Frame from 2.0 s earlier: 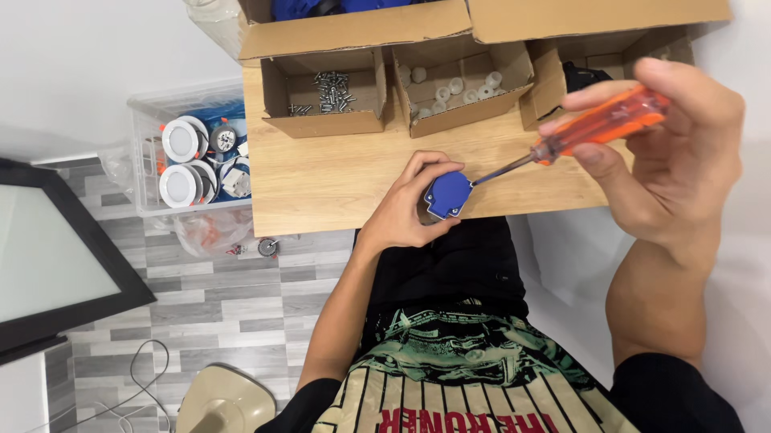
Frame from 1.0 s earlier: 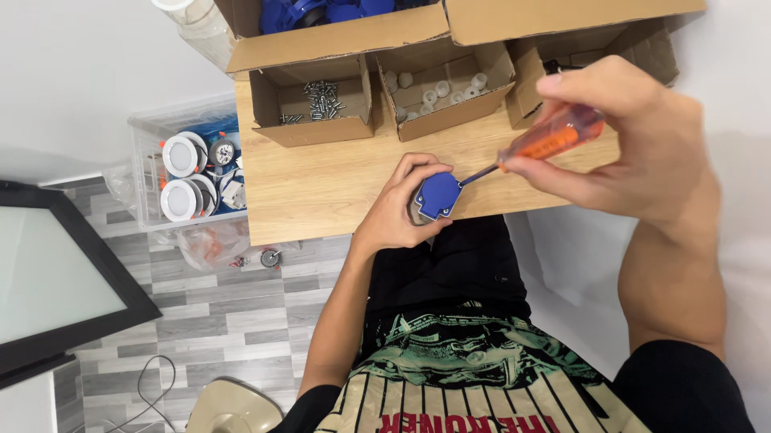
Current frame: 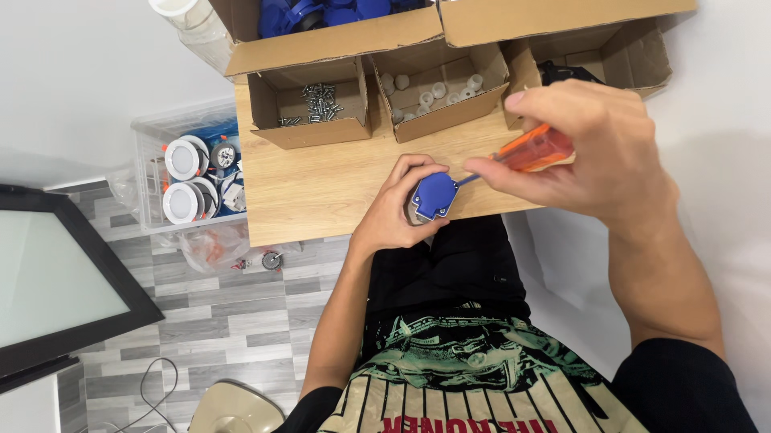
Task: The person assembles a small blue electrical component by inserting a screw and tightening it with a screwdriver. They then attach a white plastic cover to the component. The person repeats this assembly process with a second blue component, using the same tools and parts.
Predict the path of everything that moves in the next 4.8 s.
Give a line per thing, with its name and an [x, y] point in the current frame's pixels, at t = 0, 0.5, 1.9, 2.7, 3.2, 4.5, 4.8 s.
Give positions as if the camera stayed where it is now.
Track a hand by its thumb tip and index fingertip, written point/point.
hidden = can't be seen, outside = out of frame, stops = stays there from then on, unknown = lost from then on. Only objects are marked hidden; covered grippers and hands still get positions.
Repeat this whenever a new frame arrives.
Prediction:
orange-handled screwdriver: [508, 158] [497, 163] [483, 174] [483, 172] [491, 172] [493, 154] [491, 161]
right hand: [467, 165]/[514, 106] [516, 173]/[509, 119] [469, 194]/[468, 140] [469, 193]/[468, 135] [469, 192]/[470, 129] [440, 158]/[484, 108] [507, 165]/[479, 115]

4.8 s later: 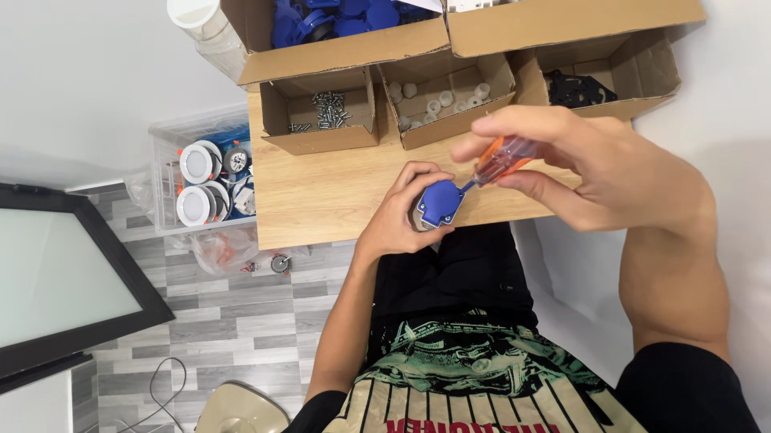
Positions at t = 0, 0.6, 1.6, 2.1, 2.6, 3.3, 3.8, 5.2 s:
orange-handled screwdriver: [492, 168] [482, 143] [565, 94] [503, 165] stops
assembled blue and white socket: [438, 203] [444, 203] [444, 201] [417, 199] [417, 201] [446, 232] [426, 249] [425, 256]
left hand: [453, 230]/[453, 178] [464, 239]/[449, 178] [472, 229]/[446, 177] [423, 230]/[406, 168] [434, 216]/[410, 181] [427, 250]/[421, 194] [390, 241]/[431, 215] [436, 283]/[416, 233]
right hand: [507, 172]/[479, 123] [468, 154]/[493, 88] [552, 125]/[552, 93] [489, 173]/[491, 157] [485, 178]/[487, 161] [466, 248]/[467, 195] [442, 263]/[424, 281] [436, 302]/[451, 243]

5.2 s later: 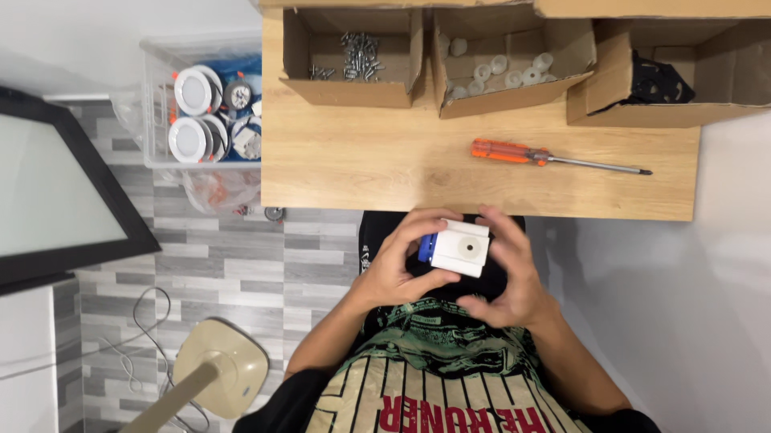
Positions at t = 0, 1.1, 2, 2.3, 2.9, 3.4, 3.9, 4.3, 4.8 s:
assembled blue and white socket: [455, 248] [442, 242] [229, 127] [247, 129] hidden hidden hidden hidden hidden
blue socket with black core: hidden hidden hidden hidden hidden hidden [420, 107] [471, 195] [477, 192]
left hand: [463, 278]/[450, 221] [437, 266]/[440, 241] [250, 136]/[207, 110] [254, 131]/[235, 115] outside outside [438, 150]/[378, 94] [481, 216]/[477, 165] [480, 219]/[486, 172]
right hand: [457, 296]/[490, 239] [474, 262]/[469, 202] [461, 189]/[459, 181] [455, 193]/[453, 185] [468, 186]/[464, 189] [471, 187]/[466, 189] [533, 186]/[529, 176] [659, 77]/[672, 49] [656, 77]/[683, 57]

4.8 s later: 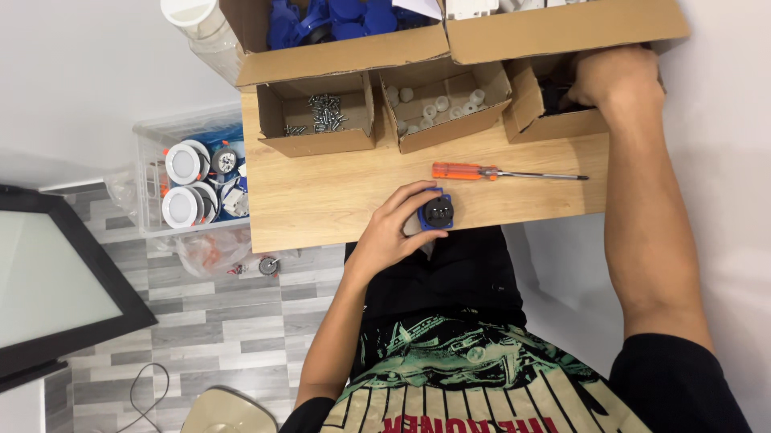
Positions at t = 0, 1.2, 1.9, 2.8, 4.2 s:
black rubber gasket: hidden [453, 234] [435, 205] stops
left hand: [444, 236]/[440, 195] [435, 249]/[419, 216] [425, 214]/[430, 218] [425, 210]/[429, 211] [429, 221]/[427, 221]
right hand: [571, 99]/[588, 81] [464, 230]/[466, 228] [451, 215]/[448, 216] [448, 208]/[445, 206] [454, 216]/[448, 219]

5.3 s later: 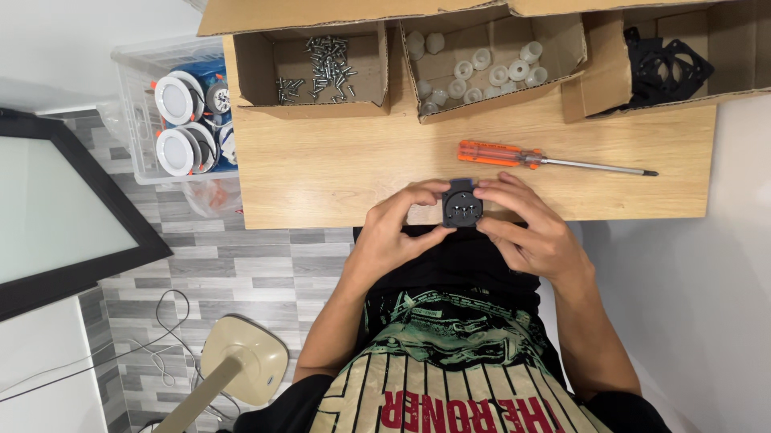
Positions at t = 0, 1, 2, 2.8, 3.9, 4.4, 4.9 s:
blue socket with black core: [461, 206] [457, 207] [459, 209] [464, 212] [447, 182] [443, 182] [436, 174]
black rubber gasket: [461, 206] [457, 209] [459, 212] [464, 216] [447, 186] [444, 186] [439, 178]
left hand: [456, 225]/[440, 203] [450, 224]/[434, 207] [449, 225]/[444, 204] [448, 212]/[452, 195] [458, 203]/[445, 152] [463, 209]/[440, 154] [444, 205]/[424, 150]
right hand: [474, 224]/[475, 227] [480, 194]/[474, 193] [473, 194]/[478, 185] [477, 194]/[474, 185] [545, 120]/[552, 112] unknown

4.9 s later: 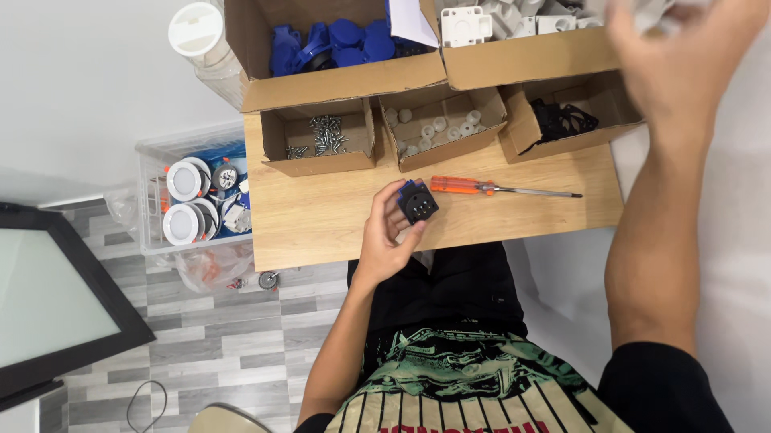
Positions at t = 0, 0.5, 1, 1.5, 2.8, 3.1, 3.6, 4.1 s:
blue socket with black core: [417, 201] [390, 224] [410, 236] [440, 225] stops
black rubber gasket: [419, 203] [393, 226] [418, 236] hidden hidden hidden hidden hidden
white plastic housing: [644, 12] [448, 223] [439, 223] [445, 228] [439, 228] stops
left hand: [425, 224]/[406, 183] [388, 241]/[369, 203] [429, 260]/[400, 217] [451, 245]/[448, 214] [449, 237]/[444, 223] [453, 245]/[445, 219] stops
right hand: outside [455, 240]/[447, 201] [436, 243]/[434, 192] [441, 249]/[439, 190] [441, 244]/[439, 193] [452, 240]/[428, 181] [430, 108]/[435, 114] [445, 130]/[426, 124]

